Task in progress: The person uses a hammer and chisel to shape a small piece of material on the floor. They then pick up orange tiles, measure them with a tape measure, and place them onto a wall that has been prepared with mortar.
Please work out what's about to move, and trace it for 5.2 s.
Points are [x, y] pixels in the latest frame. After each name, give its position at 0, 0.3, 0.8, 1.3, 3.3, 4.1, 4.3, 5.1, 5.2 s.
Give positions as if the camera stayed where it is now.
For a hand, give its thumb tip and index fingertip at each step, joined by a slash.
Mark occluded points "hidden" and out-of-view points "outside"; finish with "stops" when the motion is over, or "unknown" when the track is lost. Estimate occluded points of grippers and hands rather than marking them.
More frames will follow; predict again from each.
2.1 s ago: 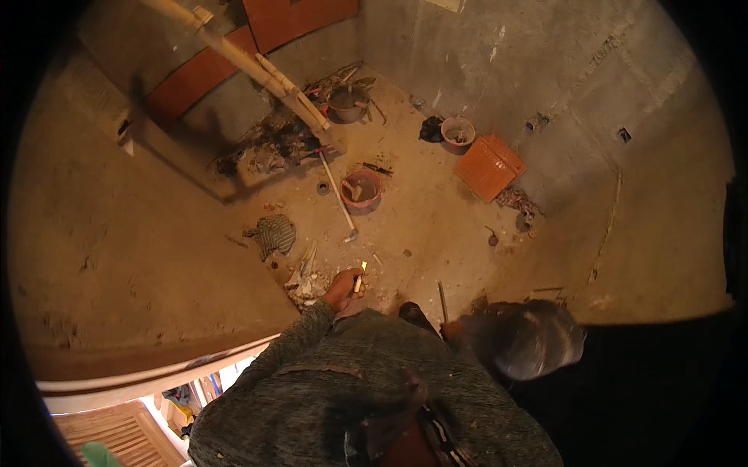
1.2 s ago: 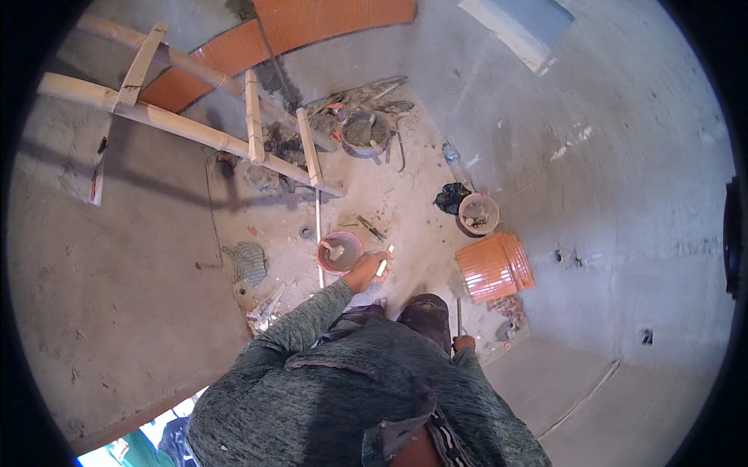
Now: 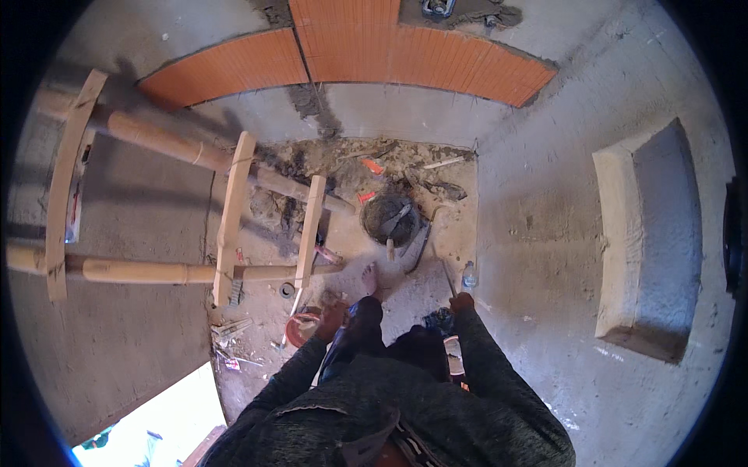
wooden-handled hammer: hidden hidden hidden hidden [397, 259] [386, 285] [392, 285] [380, 291] [379, 289]
thin metal chisel: [449, 279] [439, 252] [468, 230] [361, 158] hidden hidden hidden hidden hidden
small pale stick: [344, 302] [335, 282] [367, 279] [354, 255] [342, 343] [361, 290] [366, 281] stops
left hand: [346, 308]/[345, 305] [334, 281]/[339, 287] [368, 281]/[365, 278] [356, 259]/[354, 254] [347, 339]/[343, 338] [364, 293]/[361, 292] [369, 284]/[365, 283] [362, 289]/[361, 289] [362, 288]/[361, 288]
right hand: [446, 299]/[454, 300] [441, 273]/[445, 277] [474, 246]/[478, 244] [373, 170]/[375, 167] [378, 261]/[376, 255] [387, 298]/[388, 293] [392, 294]/[393, 289] [381, 299]/[383, 293] [381, 297]/[383, 291]

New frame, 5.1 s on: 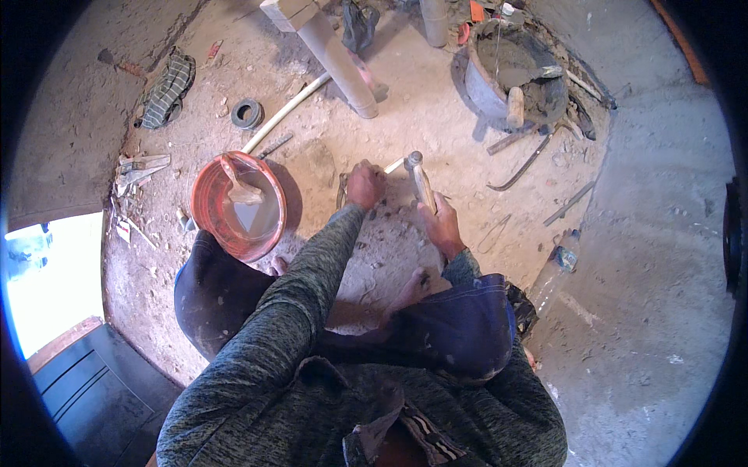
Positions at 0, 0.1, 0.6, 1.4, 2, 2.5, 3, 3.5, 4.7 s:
wooden-handled hammer: [423, 187] [425, 183] [417, 170] [421, 170] [433, 169] [418, 173] [432, 173] [415, 177] [424, 163]
right hand: [421, 203]/[426, 196] [422, 199]/[427, 192] [418, 183]/[425, 178] [420, 187]/[430, 183] [430, 181]/[435, 180] [418, 185]/[428, 184] [429, 185]/[435, 184] [417, 189]/[428, 184] [422, 178]/[433, 173]

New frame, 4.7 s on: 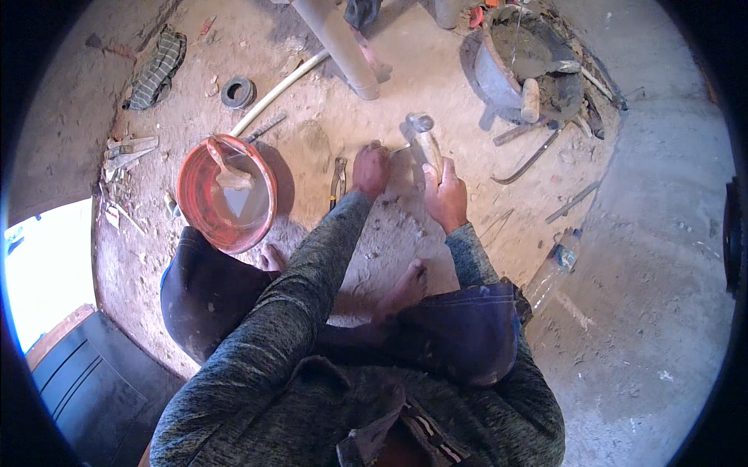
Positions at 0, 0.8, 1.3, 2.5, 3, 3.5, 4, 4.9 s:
wooden-handled hammer: [430, 151] [432, 156] [429, 156] [423, 157] [427, 159] [424, 162] [422, 169] [418, 159]
left hand: [388, 159]/[386, 159] [389, 157]/[388, 156] [389, 158]/[387, 157] [389, 160]/[387, 157] [391, 159]/[387, 157] [382, 159]/[379, 157] [381, 154]/[374, 152] [376, 147]/[367, 150]
right hand: [427, 167]/[439, 162] [432, 169]/[446, 166] [428, 173]/[443, 169] [426, 171]/[439, 167] [428, 173]/[442, 171] [424, 178]/[434, 176] [419, 183]/[430, 178] [418, 177]/[430, 172]

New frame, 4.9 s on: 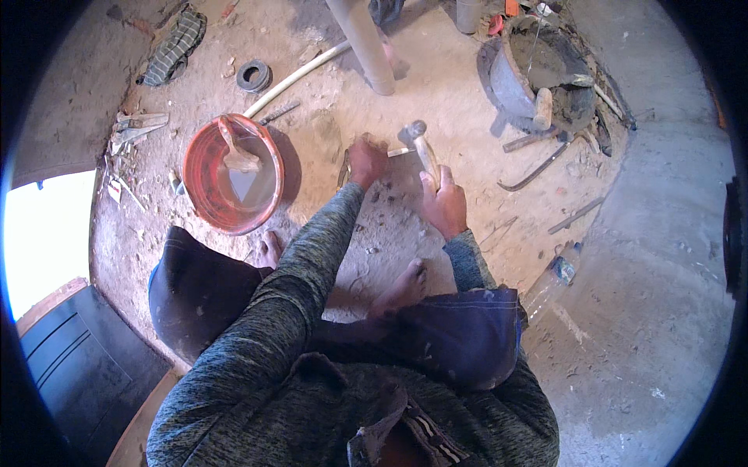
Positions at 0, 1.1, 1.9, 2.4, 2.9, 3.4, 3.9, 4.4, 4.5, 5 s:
wooden-handled hammer: [427, 158] [418, 171] [429, 166] [430, 165] [428, 176] [428, 177] [434, 170] [439, 168] [439, 178] [438, 187]
small pale stick: [396, 153] [377, 150] [399, 156] [404, 155] [402, 159] [400, 158] [407, 160] stops
left hand: [385, 144]/[376, 146] [376, 137]/[370, 138] [395, 160]/[391, 160] stops
right hand: [425, 175]/[438, 171] [419, 187]/[432, 184] [429, 181]/[440, 176] [428, 183]/[440, 177] [429, 191]/[443, 183] [427, 193]/[441, 185] [430, 191]/[447, 181] [435, 189]/[449, 181] [434, 196]/[448, 189] [437, 198]/[450, 192]

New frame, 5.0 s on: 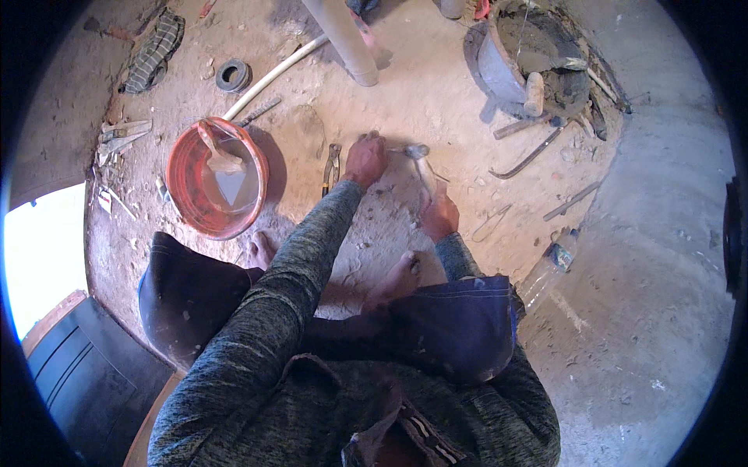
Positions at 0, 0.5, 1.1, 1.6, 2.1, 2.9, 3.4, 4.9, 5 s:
wooden-handled hammer: [427, 177] [430, 173] [433, 166] [448, 174] [448, 174] [448, 174] [452, 174] [428, 175] [427, 176]
small pale stick: [395, 149] [398, 147] [395, 148] [415, 146] [411, 156] [400, 150] stops
left hand: [381, 152]/[381, 149] [380, 147]/[378, 147] [380, 146]/[376, 145] [402, 152]/[406, 158] [409, 158]/[410, 163] [394, 146]/[390, 141] [384, 149]/[375, 148] [388, 154]/[383, 152] [387, 153]/[381, 153]
right hand: [425, 188]/[439, 181] [424, 181]/[440, 178] [429, 176]/[440, 175] [435, 152]/[432, 147] [418, 149]/[415, 152] [415, 161]/[414, 153] [445, 178]/[458, 176] [419, 181]/[433, 169] [419, 182]/[434, 171]

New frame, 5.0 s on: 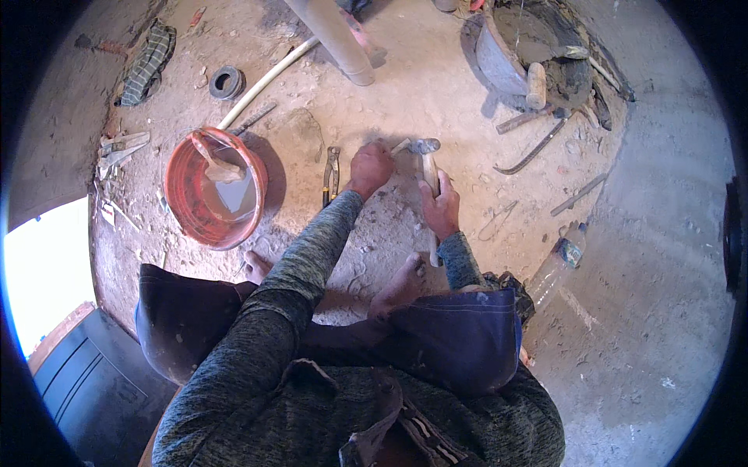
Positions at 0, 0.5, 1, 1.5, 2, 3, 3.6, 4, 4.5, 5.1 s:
wooden-handled hammer: [430, 176] [423, 172] [426, 169] [420, 164] [426, 152] [422, 159] [422, 158] [421, 164] [413, 164] [428, 153]
left hand: [389, 153]/[382, 153] [389, 157]/[386, 151] [387, 152]/[383, 154] [390, 149]/[388, 160] [390, 148]/[392, 155] [390, 155]/[389, 161] [387, 156]/[379, 154] [386, 153]/[375, 154] [381, 148]/[371, 150] [383, 147]/[367, 150]
right hand: [423, 182]/[437, 170] [414, 177]/[428, 165] [419, 174]/[429, 165] [412, 170]/[426, 159] [419, 162]/[434, 145] [418, 165]/[433, 148] [417, 168]/[432, 150] [414, 174]/[429, 153] [411, 175]/[423, 154] [419, 163]/[437, 144]

